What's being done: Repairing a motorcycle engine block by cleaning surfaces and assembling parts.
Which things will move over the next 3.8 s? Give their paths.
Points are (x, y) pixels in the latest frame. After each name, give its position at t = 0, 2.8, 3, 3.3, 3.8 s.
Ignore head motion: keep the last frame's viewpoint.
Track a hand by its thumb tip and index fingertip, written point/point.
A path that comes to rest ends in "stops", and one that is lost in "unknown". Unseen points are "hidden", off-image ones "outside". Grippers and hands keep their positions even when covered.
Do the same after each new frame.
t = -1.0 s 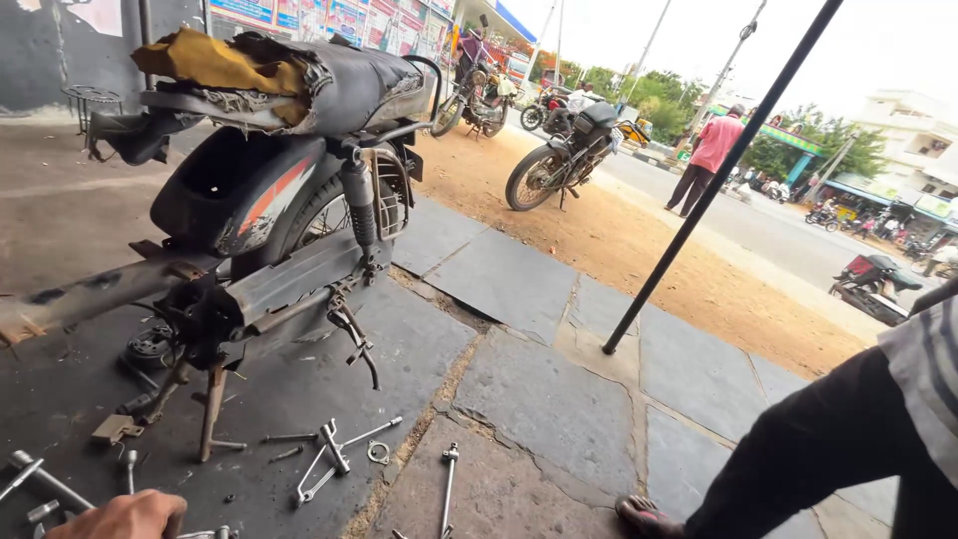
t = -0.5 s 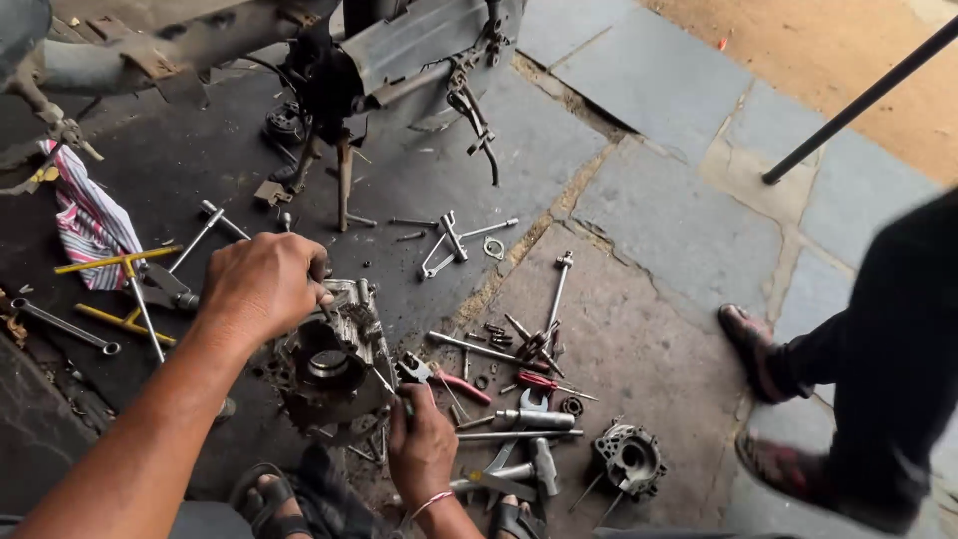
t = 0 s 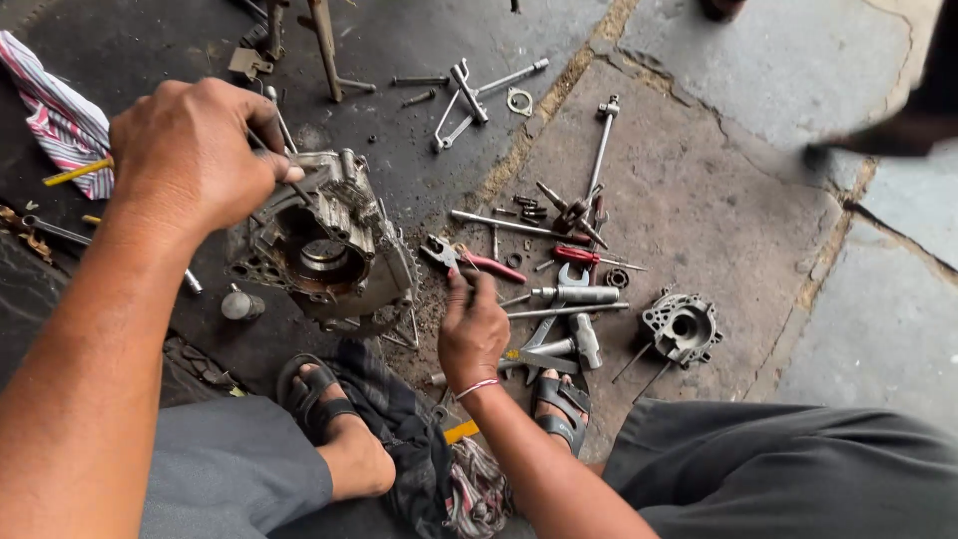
grey metal engine crankcase half: (326, 247) hidden (321, 227) (329, 280) (346, 296)
thin metal pick rod: (470, 264) (474, 289) stops
right hand: (462, 279)/(461, 287) (552, 247)/(550, 237) (562, 249)/(558, 230) (556, 226)/(556, 231) unknown

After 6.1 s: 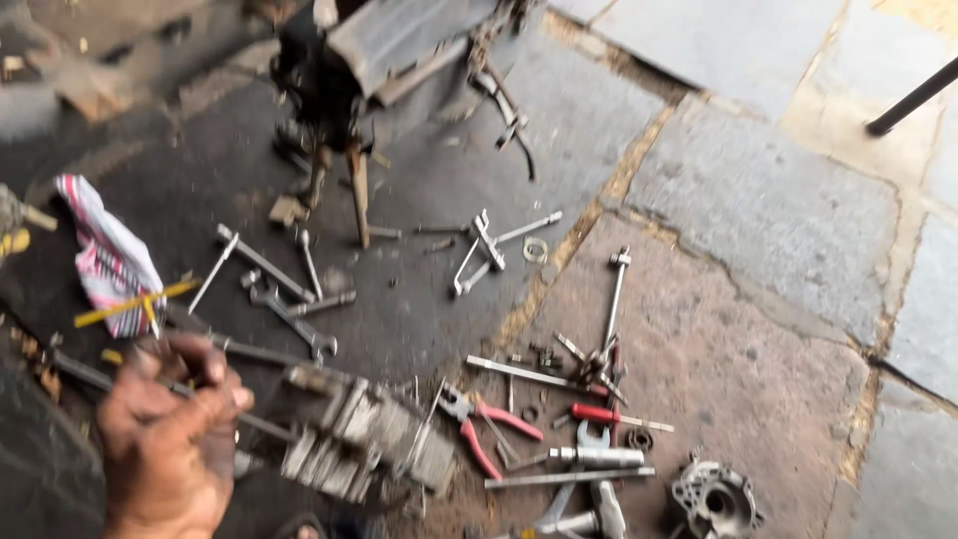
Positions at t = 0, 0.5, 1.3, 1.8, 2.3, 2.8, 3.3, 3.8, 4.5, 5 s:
grey metal engine crankcase half: (359, 442) (343, 471) (337, 465) (342, 456) (354, 453) (342, 469) (329, 474) (331, 490) (328, 483) (336, 483)
yellow hacksaw blade scraper: hidden hidden (488, 408) (451, 426) (464, 418) (453, 442) (432, 463) (444, 459) (433, 477) (426, 494)
left hand: (221, 400)/(190, 370) (203, 370)/(176, 348) (187, 368)/(184, 346) (190, 365)/(177, 341) (196, 361)/(192, 339) (203, 371)/(207, 350) (194, 372)/(195, 355) stops

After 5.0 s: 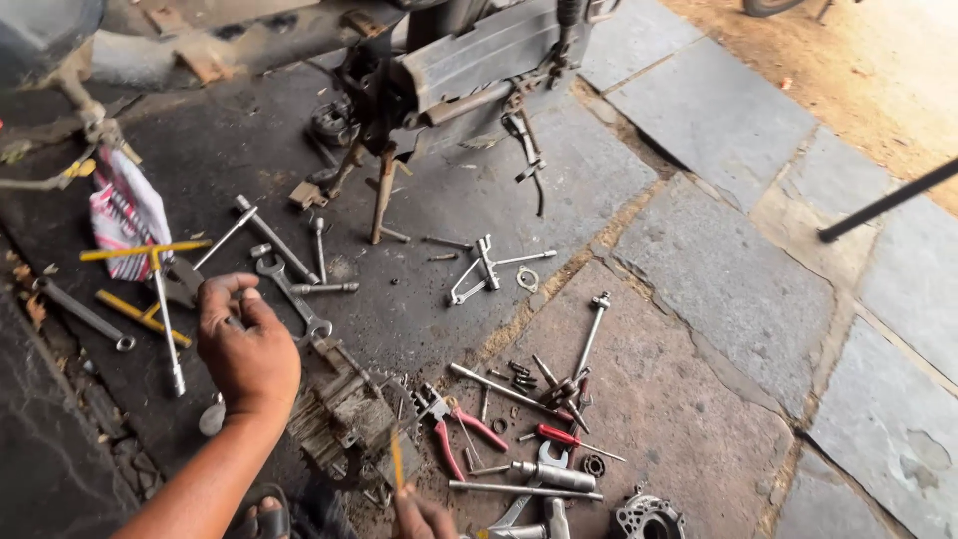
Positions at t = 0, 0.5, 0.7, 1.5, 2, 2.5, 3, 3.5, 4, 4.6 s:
grey metal engine crankcase half: (350, 419) (346, 426) (349, 419) (347, 425) (343, 414) (356, 394) (353, 391) (325, 401) (321, 399) (333, 396)
yellow hacksaw blade scraper: (398, 464) (398, 445) (375, 464) (372, 475) (380, 439) (395, 448) (407, 445) (380, 456) (380, 436) (390, 437)
left hand: (245, 297)/(250, 286) (248, 302)/(255, 290) (246, 299)/(254, 289) (239, 303)/(249, 294) (237, 298)/(247, 291) (262, 283)/(268, 276) (255, 275)/(265, 270) (238, 284)/(247, 280) stops
right hand: (401, 512)/(405, 497) (395, 489)/(400, 472) (392, 487)/(399, 476) (353, 515)/(386, 467) (360, 490)/(383, 455) (374, 484)/(393, 440) (399, 479)/(417, 433) (384, 483)/(388, 448) (381, 464)/(385, 437) (397, 464)/(398, 445)

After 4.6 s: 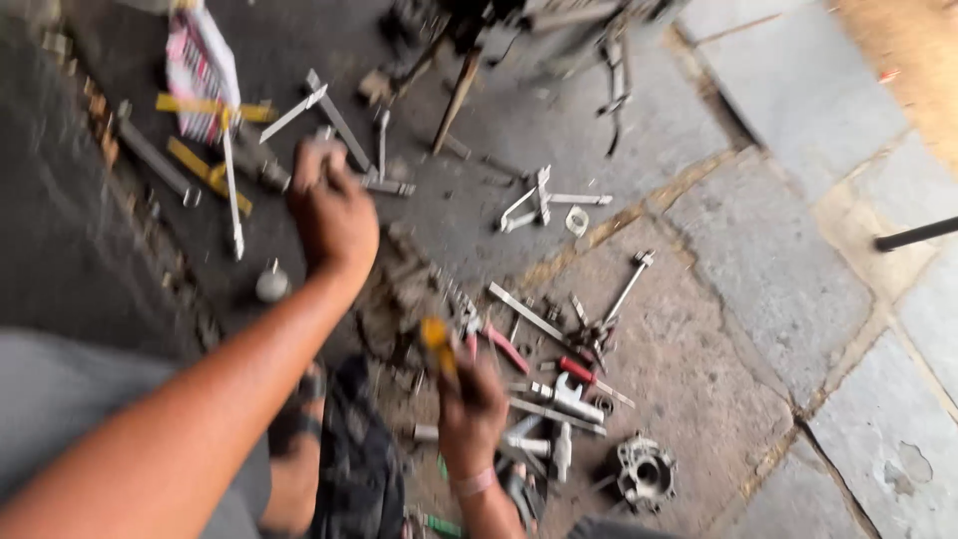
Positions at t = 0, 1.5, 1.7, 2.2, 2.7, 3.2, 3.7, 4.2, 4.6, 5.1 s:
yellow hacksaw blade scraper: (440, 347) (446, 337) (435, 352) (447, 360) (450, 362) (446, 358) (447, 358) (459, 371) (435, 350) (441, 351)
left hand: (329, 162)/(335, 162) (326, 173)/(332, 176) (325, 172)/(331, 176) (326, 154)/(333, 159) (330, 152)/(334, 157) (325, 153)/(327, 156) (321, 165)/(328, 172) (341, 176)/(326, 173) (344, 175)/(333, 183) (339, 181)/(329, 191)
right hand: (443, 374)/(447, 357) (438, 364)/(444, 347) (438, 382)/(444, 353) (457, 384)/(462, 364) (457, 384)/(463, 361) (457, 380)/(461, 360) (455, 378)/(460, 355) (466, 408)/(473, 363) (428, 377)/(427, 344) (435, 395)/(441, 364)

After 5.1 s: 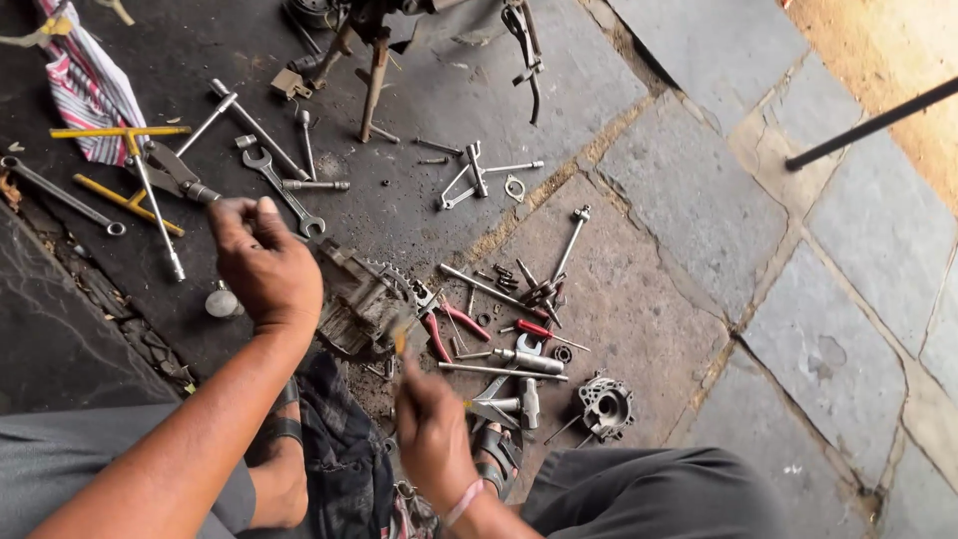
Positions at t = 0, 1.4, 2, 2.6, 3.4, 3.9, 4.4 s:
grey metal engine crankcase half: (359, 307) (341, 307) (340, 297) (333, 309) (355, 268) (349, 273) (363, 283)
yellow hacksaw blade scraper: (401, 347) (434, 374) (402, 373) (388, 381) (503, 319) (462, 326) (427, 317)
left hand: (265, 198)/(257, 210) (232, 165)/(240, 181) (219, 159)/(226, 172) (221, 163)/(217, 174) (204, 141)/(161, 165) (229, 169)/(192, 201) (243, 227)/(231, 213)
right hand: (401, 390)/(403, 360) (447, 398)/(446, 361) (410, 396)/(408, 397) (403, 409)/(399, 392) (501, 342)/(507, 322) (460, 354)/(462, 334) (440, 345)/(433, 325)

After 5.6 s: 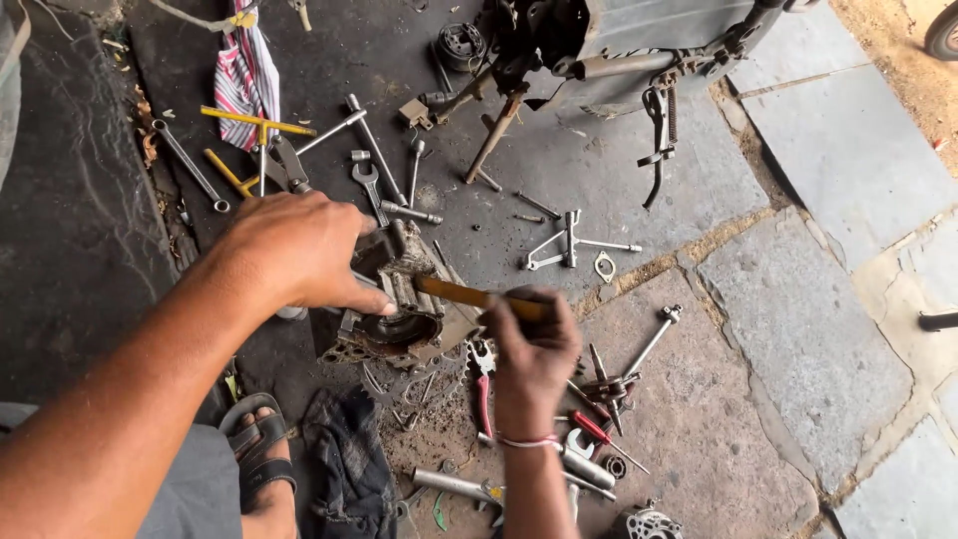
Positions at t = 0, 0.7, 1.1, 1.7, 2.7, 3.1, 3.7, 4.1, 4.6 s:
yellow hacksaw blade scraper: (476, 298) (498, 287) (503, 292) (481, 284) (509, 286) (529, 290) (486, 295) (467, 298) (454, 326)
left hand: (379, 313)/(358, 230) (384, 315)/(337, 247) (382, 307)/(353, 225) (389, 307)/(352, 238) (383, 317)/(357, 235) (381, 306)/(374, 230) (392, 309)/(384, 224) (397, 305)/(363, 238) (401, 309)/(357, 261)
right hand: (492, 301)/(510, 297) (557, 289)/(549, 287) (513, 296)/(533, 282) (496, 288)/(519, 284) (550, 299)/(556, 291) (549, 288)/(565, 291) (495, 301)/(508, 306) (476, 327)/(486, 304) (452, 362)/(454, 366)

